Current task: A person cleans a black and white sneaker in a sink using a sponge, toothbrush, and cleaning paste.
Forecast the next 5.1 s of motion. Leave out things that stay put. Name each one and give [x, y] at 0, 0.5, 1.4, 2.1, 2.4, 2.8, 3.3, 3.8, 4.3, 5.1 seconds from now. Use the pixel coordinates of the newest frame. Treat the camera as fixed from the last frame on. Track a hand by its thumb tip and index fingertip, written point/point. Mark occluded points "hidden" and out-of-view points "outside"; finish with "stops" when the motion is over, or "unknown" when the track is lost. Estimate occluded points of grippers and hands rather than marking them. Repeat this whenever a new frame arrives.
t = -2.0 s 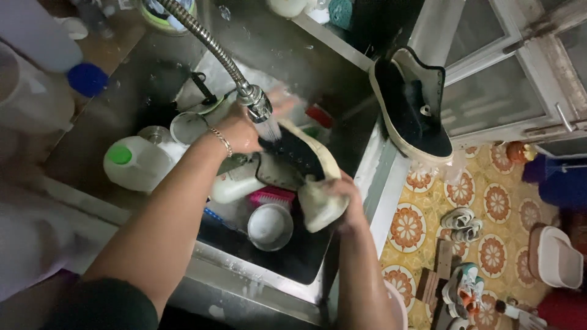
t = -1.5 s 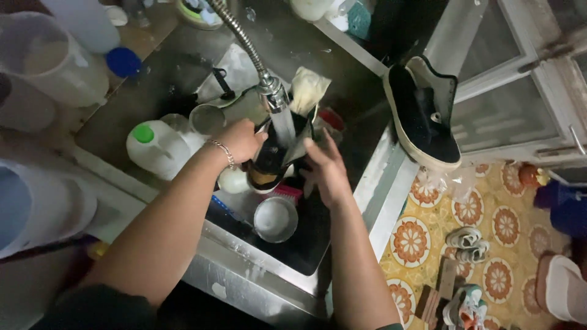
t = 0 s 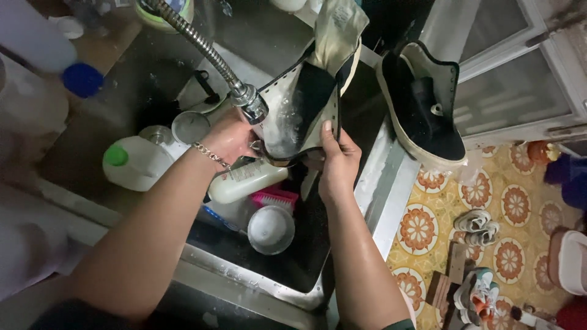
black and white sneaker: [305, 101] [298, 108] [276, 122] [271, 99] [258, 94] [253, 98] [255, 107] [267, 123] [286, 138] [289, 129]
left hand: [264, 123]/[265, 122] [261, 126]/[255, 123] [256, 123]/[255, 119] [273, 114]/[264, 105] [256, 107]/[242, 104] [249, 100]/[236, 97] [247, 96]/[245, 103] [255, 112]/[248, 102] [272, 127]/[269, 133] [256, 128]/[250, 129]
right hand: [327, 127]/[318, 129] [332, 129]/[318, 131] [304, 125]/[289, 127] [256, 148]/[260, 137] [271, 130]/[280, 132] [250, 132]/[263, 130] [240, 130]/[260, 115] [295, 109]/[282, 119] [312, 100]/[294, 120] [308, 118]/[309, 115]

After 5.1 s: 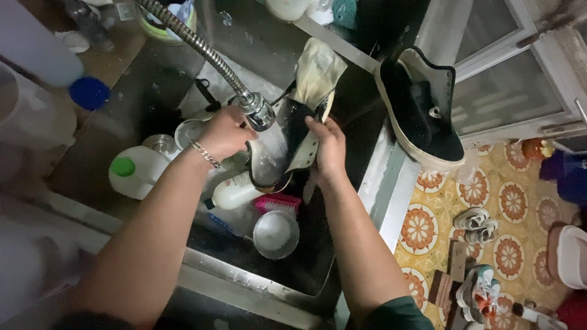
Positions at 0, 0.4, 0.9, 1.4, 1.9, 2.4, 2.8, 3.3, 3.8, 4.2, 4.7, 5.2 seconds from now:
black and white sneaker: [290, 133] [295, 127] [314, 124] [317, 128] [292, 127] [278, 141] [275, 138] [276, 153] [279, 152] [276, 145] [260, 167] [256, 175]
left hand: [257, 133]/[251, 134] [264, 141]/[261, 123] [267, 132]/[268, 119] [252, 135]/[253, 134] [264, 138]/[270, 133] [271, 153]/[262, 141] [275, 135]/[278, 130] [261, 128]/[262, 131] [244, 138]/[251, 143] [262, 125]/[268, 136] [247, 145]/[256, 145] [243, 151]/[253, 144]
right hand: [308, 121]/[309, 119] [318, 113]/[316, 116] [341, 114]/[339, 114] [343, 113]/[338, 118] [305, 99]/[290, 112] [302, 96]/[290, 107] [297, 107]/[291, 110] [340, 97]/[339, 95] [354, 108]/[347, 103] [299, 147]/[303, 136] [279, 137]/[279, 136] [269, 132]/[271, 138]

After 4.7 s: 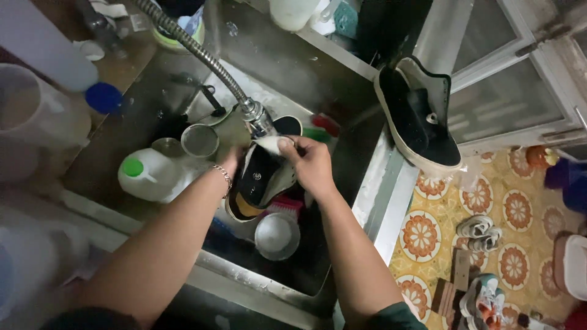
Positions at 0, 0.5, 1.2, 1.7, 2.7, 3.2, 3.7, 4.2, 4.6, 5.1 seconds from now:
black and white sneaker: [262, 171] [258, 177] [261, 153] [272, 153] [308, 117] [327, 126] [330, 113] [288, 163] [234, 230] [223, 276]
left hand: [250, 149]/[259, 150] [246, 155]/[256, 149] [255, 117]/[260, 131] [258, 133]/[252, 136] [258, 154]/[264, 153] [216, 130]/[217, 107] [131, 32]/[107, 1] [208, 209]/[210, 186] [143, 283]/[146, 247] outside/[80, 311]
right hand: [281, 143]/[281, 142] [272, 138]/[274, 143] [269, 161]/[273, 158] [271, 148]/[292, 140] [309, 130]/[322, 119] [325, 132]/[354, 123] [337, 123]/[353, 123] [305, 181]/[312, 168] [281, 268]/[273, 263] outside/[268, 310]

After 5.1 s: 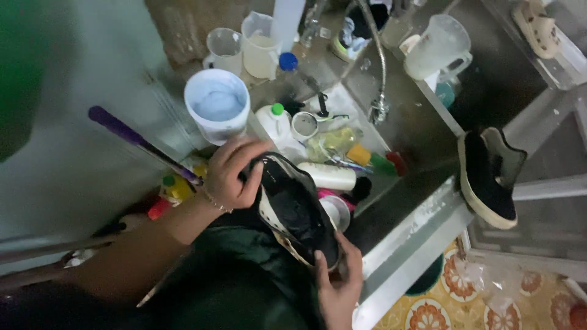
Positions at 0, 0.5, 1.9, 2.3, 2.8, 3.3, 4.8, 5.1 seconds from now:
black and white sneaker: [295, 211] [296, 230] stops
white tub of blue cleaning paste: [218, 104] [226, 99] [261, 111] [318, 124] [369, 214] [371, 240] stops
blue and white toothbrush: hidden hidden [384, 156] [422, 200] [364, 258] [395, 251] [397, 273] [400, 261]
left hand: [260, 163]/[270, 144] [252, 132]/[207, 89] [267, 149]/[243, 105] [317, 158]/[298, 81] [352, 226]/[360, 175] [353, 255]/[372, 194] [351, 252]/[371, 198] [345, 253]/[369, 193]
right hand: [320, 253]/[336, 233] [369, 209]/[366, 202] [384, 173]/[381, 158] [438, 232]/[470, 231] [360, 260]/[361, 252] [407, 261]/[412, 263] [411, 279]/[408, 275] [420, 281]/[424, 284]

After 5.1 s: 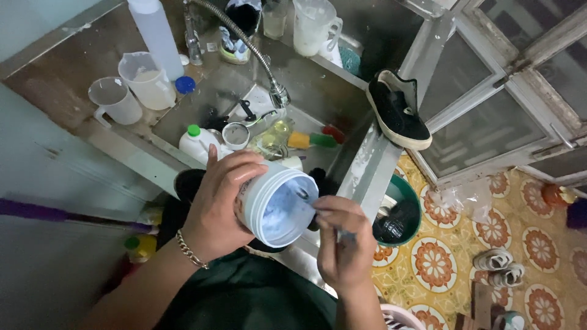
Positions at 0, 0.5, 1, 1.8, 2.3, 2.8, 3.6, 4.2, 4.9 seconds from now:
white tub of blue cleaning paste: [278, 204] [277, 199] [273, 194] [266, 193] [226, 175] [160, 143] [168, 136] [131, 160] [126, 149]
blue and white toothbrush: [321, 213] [327, 230] [316, 239] [318, 209] [258, 178] [177, 143] [234, 123] [267, 148] [277, 183]
left hand: [278, 228]/[261, 168] [278, 219]/[259, 166] [273, 211]/[255, 163] [268, 209]/[245, 155] [232, 180]/[204, 141] [173, 165]/[130, 126] [175, 169]/[132, 135] [161, 189]/[102, 152] [169, 206]/[168, 185]
right hand: [325, 219]/[326, 221] [316, 227]/[316, 227] [303, 236]/[305, 237] [307, 206]/[311, 205] [245, 177]/[250, 177] [167, 147]/[167, 146] [259, 116]/[257, 119] [297, 158]/[296, 162] [301, 186]/[308, 182]

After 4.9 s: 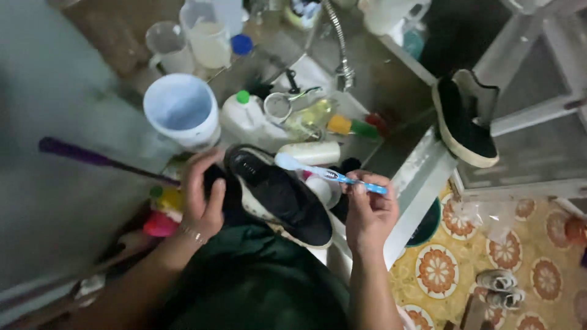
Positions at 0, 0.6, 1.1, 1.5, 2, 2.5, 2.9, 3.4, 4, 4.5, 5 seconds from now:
black and white sneaker: [279, 196] [277, 198] [280, 197] [280, 197] [280, 195] [283, 196] [283, 196] [282, 194] [281, 193] [279, 195] [250, 195]
blue and white toothbrush: [330, 174] [266, 160] [266, 154] [267, 167] [277, 162] [284, 165] [291, 162] [303, 157] [332, 154] [333, 144] [193, 91]
left hand: [218, 177]/[219, 154] [210, 140]/[257, 142] [215, 144]/[258, 139] [216, 144]/[259, 142] [215, 146]/[259, 143] [219, 145]/[258, 144] [218, 143]/[259, 145] [220, 145]/[257, 144] [223, 145]/[256, 145] [231, 144]/[257, 143] [195, 152]/[140, 146]
right hand: [357, 184]/[364, 180] [266, 164]/[257, 168] [278, 160]/[271, 163] [283, 184]/[279, 187] [304, 176]/[289, 181] [309, 173]/[301, 180] [324, 178]/[315, 178] [326, 166]/[322, 164] [350, 153]/[352, 151] [359, 142]/[370, 145] [179, 95]/[196, 87]

